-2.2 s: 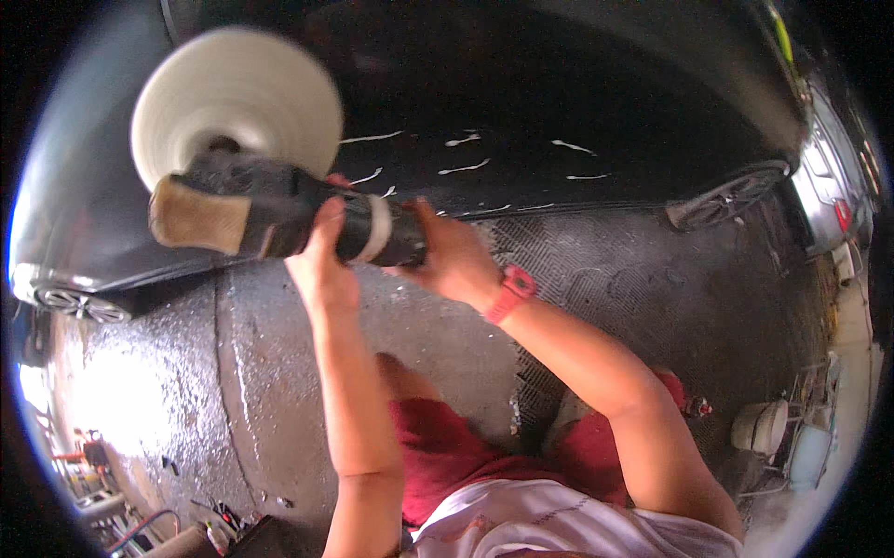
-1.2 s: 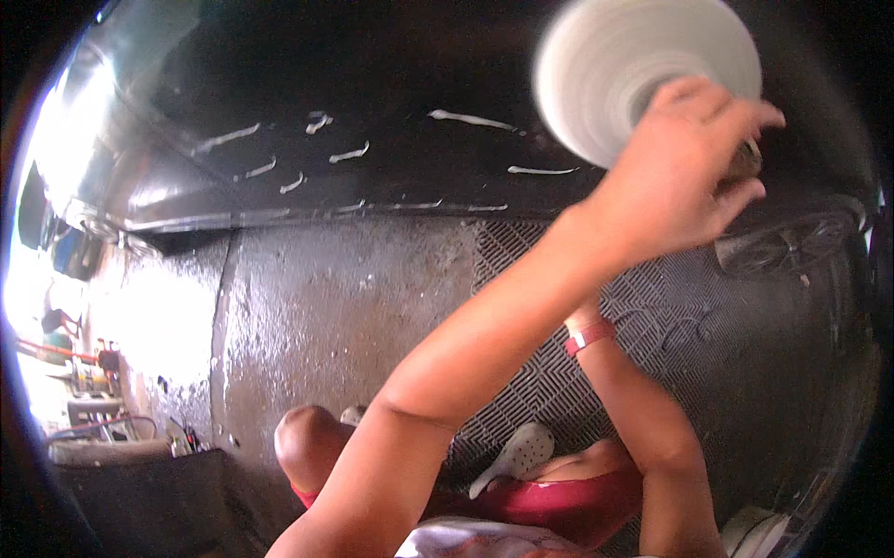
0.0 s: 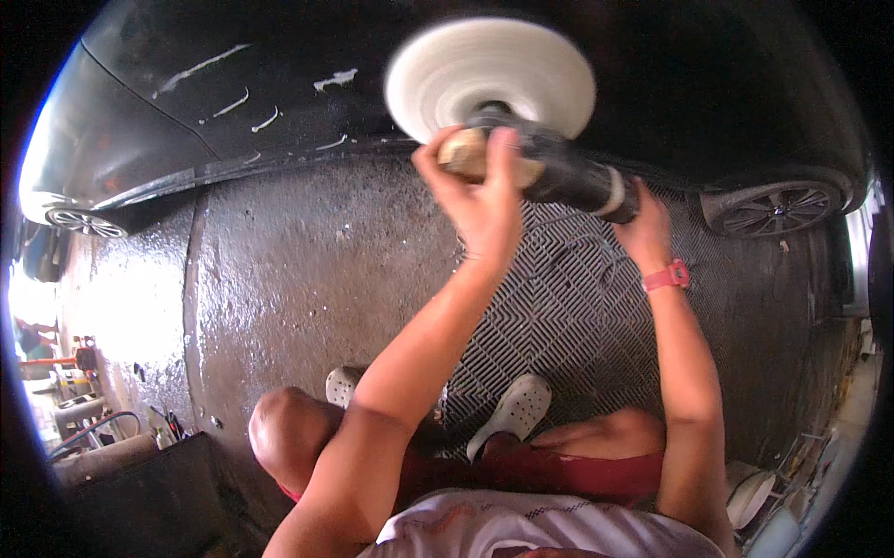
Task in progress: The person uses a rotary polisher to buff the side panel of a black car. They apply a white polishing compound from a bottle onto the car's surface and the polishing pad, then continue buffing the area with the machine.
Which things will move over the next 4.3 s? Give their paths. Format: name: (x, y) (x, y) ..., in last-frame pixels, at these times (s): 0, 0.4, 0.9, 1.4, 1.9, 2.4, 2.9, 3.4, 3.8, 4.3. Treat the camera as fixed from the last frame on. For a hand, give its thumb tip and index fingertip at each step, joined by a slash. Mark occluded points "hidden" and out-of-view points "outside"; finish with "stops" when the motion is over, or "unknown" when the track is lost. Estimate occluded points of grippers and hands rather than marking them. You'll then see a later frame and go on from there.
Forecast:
black rotary polisher with white pad: (514, 139) (613, 172) (381, 166) (475, 177) (590, 193) (370, 168) (276, 190) (196, 145) (254, 174) (470, 177)
left hand: (503, 133)/(453, 127) (646, 216)/(602, 156) (337, 154)/(330, 164) (454, 163)/(431, 167) (602, 203)/(568, 173) (314, 153)/(304, 167) (219, 186)/(225, 197) (112, 152)/(104, 148) (189, 173)/(191, 185) (451, 175)/(400, 168)
right hand: (614, 214)/(629, 175) (636, 254)/(645, 232) (492, 206)/(496, 185) (564, 227)/(567, 209) (626, 268)/(636, 248) (488, 214)/(492, 182) (390, 208)/(378, 169) (323, 181)/(317, 128) (388, 191)/(372, 145) (557, 251)/(563, 216)

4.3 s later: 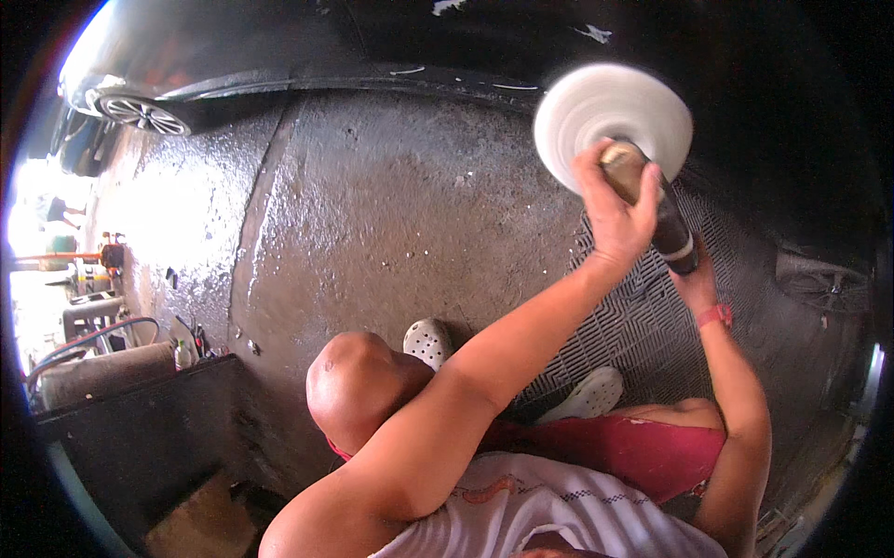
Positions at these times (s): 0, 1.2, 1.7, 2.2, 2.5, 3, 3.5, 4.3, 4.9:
black rotary polisher with white pad: (629, 167) (433, 98) (575, 108) (498, 126) (410, 116) (392, 22) (421, 89) (452, 82) (486, 81)
left hand: (645, 166)/(597, 139) (364, 66)/(334, 82) (574, 85)/(518, 77) (471, 101)/(427, 107) (348, 88)/(327, 102) outside/(243, 14) (330, 71)/(315, 81) (366, 65)/(350, 73) (410, 62)/(383, 75)
right hand: (669, 258)/(682, 228) (552, 179)/(557, 129) (640, 209)/(658, 177) (588, 211)/(600, 172) (528, 191)/(530, 143) (548, 136)/(561, 63) (553, 169)/(559, 104) (596, 164)/(598, 106) (609, 170)/(613, 120)

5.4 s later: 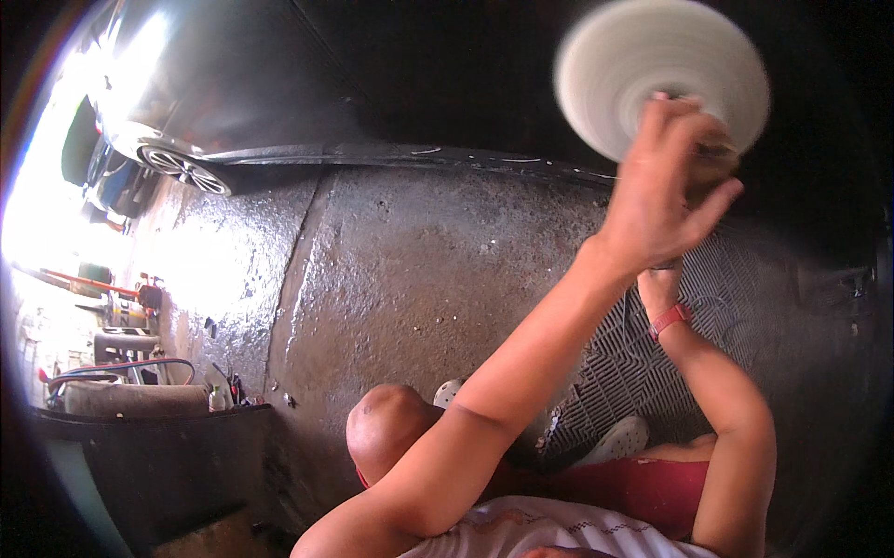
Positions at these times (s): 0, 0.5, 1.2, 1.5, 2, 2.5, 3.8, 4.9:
black rotary polisher with white pad: (673, 126) (482, 79) (397, 133) (419, 165) (585, 216) (717, 234) outside outside
left hand: (720, 186)/(709, 125) outside (302, 123)/(300, 128) (340, 150)/(336, 157) (571, 193)/(528, 190) (742, 262)/(710, 204) outside unknown
right hand: (628, 245)/(646, 226) (547, 198)/(574, 146) (533, 194)/(527, 134) (544, 215)/(537, 165) (673, 289)/(680, 245) (734, 329)/(755, 302) (506, 194)/(544, 150) (572, 209)/(670, 138)

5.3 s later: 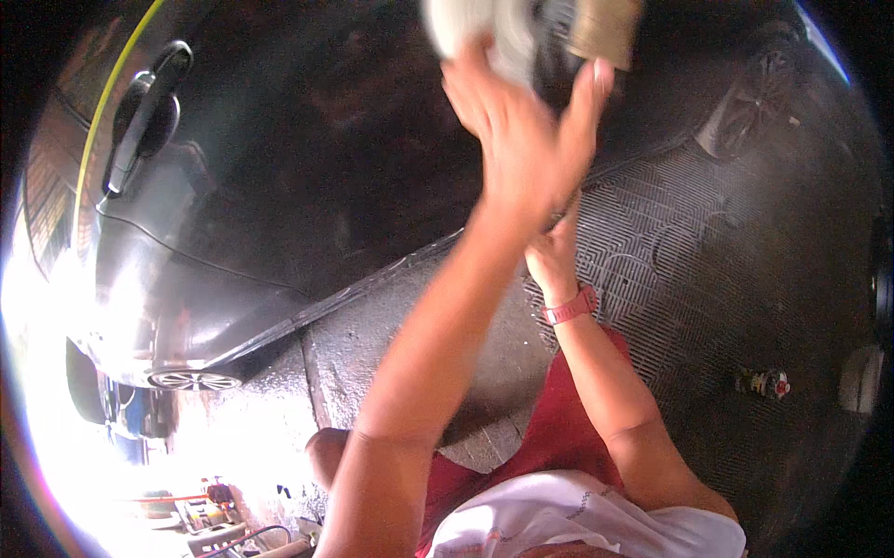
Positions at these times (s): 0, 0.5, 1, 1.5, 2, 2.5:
black rotary polisher with white pad: (548, 49) (308, 228) (399, 234) (509, 211) (360, 299) (531, 205)
left hand: (592, 79)/(469, 43) (396, 277)/(380, 258) (399, 281)/(399, 264) (492, 262)/(472, 239) (385, 335)/(371, 318) (514, 257)/(493, 231)
right hand: (495, 217)/(544, 180) (393, 326)/(408, 268) (398, 304)/(437, 251) (483, 252)/(516, 232) (367, 344)/(398, 301) (511, 239)/(535, 226)

